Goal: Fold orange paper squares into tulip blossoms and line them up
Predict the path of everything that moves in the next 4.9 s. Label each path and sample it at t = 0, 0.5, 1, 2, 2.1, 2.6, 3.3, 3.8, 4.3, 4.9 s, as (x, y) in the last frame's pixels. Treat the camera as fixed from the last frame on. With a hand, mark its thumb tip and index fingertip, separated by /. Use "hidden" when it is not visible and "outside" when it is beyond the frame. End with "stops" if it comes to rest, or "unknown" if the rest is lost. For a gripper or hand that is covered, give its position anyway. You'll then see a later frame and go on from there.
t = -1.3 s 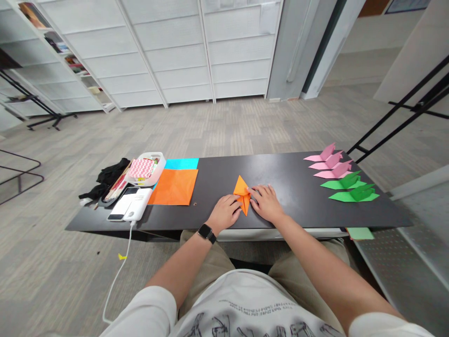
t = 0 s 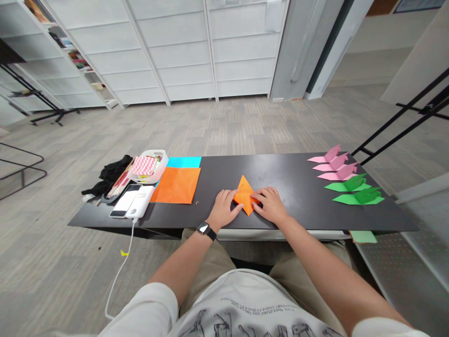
left hand: (242, 206)/(240, 192) (242, 211)/(242, 204) (239, 206)/(241, 204) (236, 198)/(239, 200) (237, 199)/(239, 201) (237, 202)/(241, 193) (235, 196)/(241, 190) (234, 193)/(235, 184) (228, 194)/(235, 192) (227, 199)/(230, 198)
right hand: (254, 203)/(250, 198) (255, 202)/(250, 198) (255, 202)/(250, 198) (255, 202)/(249, 196) (255, 201)/(249, 195) (256, 199)/(250, 196) (255, 195)/(252, 186) (254, 189)/(251, 189) (246, 186)/(241, 185) (251, 200)/(248, 199)

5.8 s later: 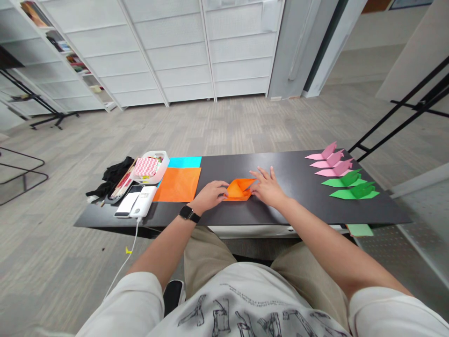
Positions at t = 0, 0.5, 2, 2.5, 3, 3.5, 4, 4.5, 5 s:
left hand: (225, 197)/(228, 198) (242, 209)/(251, 206) (247, 207)/(247, 197) (246, 206)/(247, 198) (246, 206)/(247, 198) (248, 209)/(250, 197) (246, 207)/(247, 195) (230, 204)/(233, 196) (224, 202)/(227, 194)
right hand: (254, 193)/(251, 192) (255, 191)/(253, 190) (252, 200)/(247, 196) (251, 200)/(247, 196) (261, 192)/(259, 192) (255, 197)/(249, 195) (251, 201)/(247, 197) stops

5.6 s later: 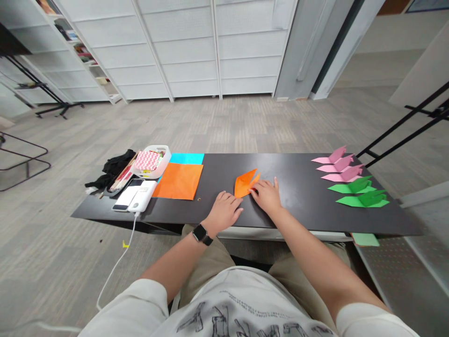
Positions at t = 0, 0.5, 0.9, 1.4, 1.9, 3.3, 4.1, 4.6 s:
left hand: (242, 210)/(243, 203) (231, 193)/(232, 189) (235, 193)/(235, 192) (236, 192)/(236, 192) (236, 192)/(236, 191) (238, 195)/(242, 194) stops
right hand: (252, 190)/(251, 190) (253, 184)/(247, 185) (247, 190)/(241, 192) (245, 195)/(241, 194) (244, 193)/(238, 191) (250, 190)/(245, 184) (251, 190)/(245, 187) (251, 193)/(244, 192)

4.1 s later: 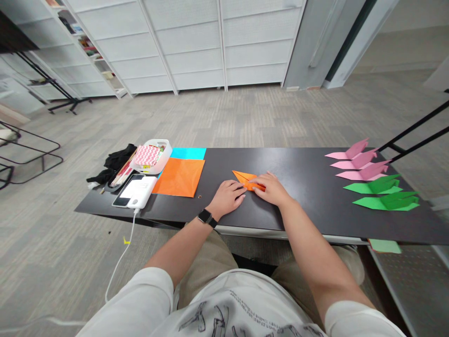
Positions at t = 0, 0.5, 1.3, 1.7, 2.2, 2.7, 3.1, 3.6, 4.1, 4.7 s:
left hand: (244, 196)/(248, 191) (244, 195)/(247, 192) (242, 196)/(246, 193) (233, 187)/(238, 183) (240, 189)/(245, 180) (244, 198)/(247, 188) stops
right hand: (255, 188)/(248, 185) (254, 191)/(247, 190) (252, 192)/(246, 189) (252, 192)/(246, 189) (252, 192)/(247, 190) (254, 194)/(247, 190) (255, 195)/(250, 192) (272, 197)/(268, 195) (278, 195)/(272, 192) (274, 178)/(269, 176)

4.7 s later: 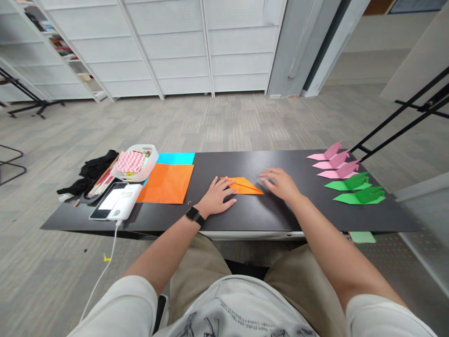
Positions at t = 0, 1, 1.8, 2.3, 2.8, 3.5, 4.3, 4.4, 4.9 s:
folded orange origami paper: (241, 186) (238, 177) (238, 177) stops
left hand: (234, 201)/(236, 194) (235, 174)/(235, 175) (236, 182)/(239, 179) (237, 180)/(238, 181) (236, 181)/(238, 182) (236, 183)/(240, 185) (234, 183)/(240, 186) (234, 182)/(240, 185) (234, 186)/(239, 186)
right hand: (263, 180)/(258, 178) (245, 174)/(241, 176) (242, 181)/(241, 181) (242, 180)/(242, 181) (243, 179)/(243, 181) (243, 180)/(244, 179) (248, 181)/(245, 174) (249, 180)/(246, 174) (245, 181)/(242, 177)

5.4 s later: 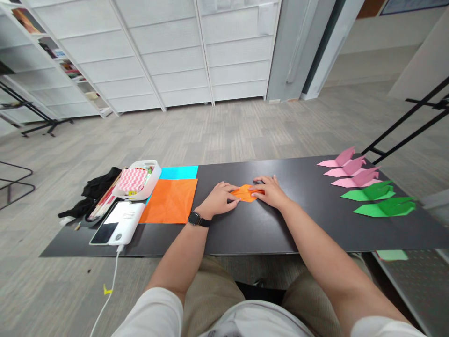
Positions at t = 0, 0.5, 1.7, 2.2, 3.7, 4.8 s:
left hand: (239, 201)/(240, 202) (246, 202)/(249, 201) (245, 200)/(248, 195) (244, 196)/(245, 196) (241, 197)/(247, 199) (238, 197)/(247, 200)

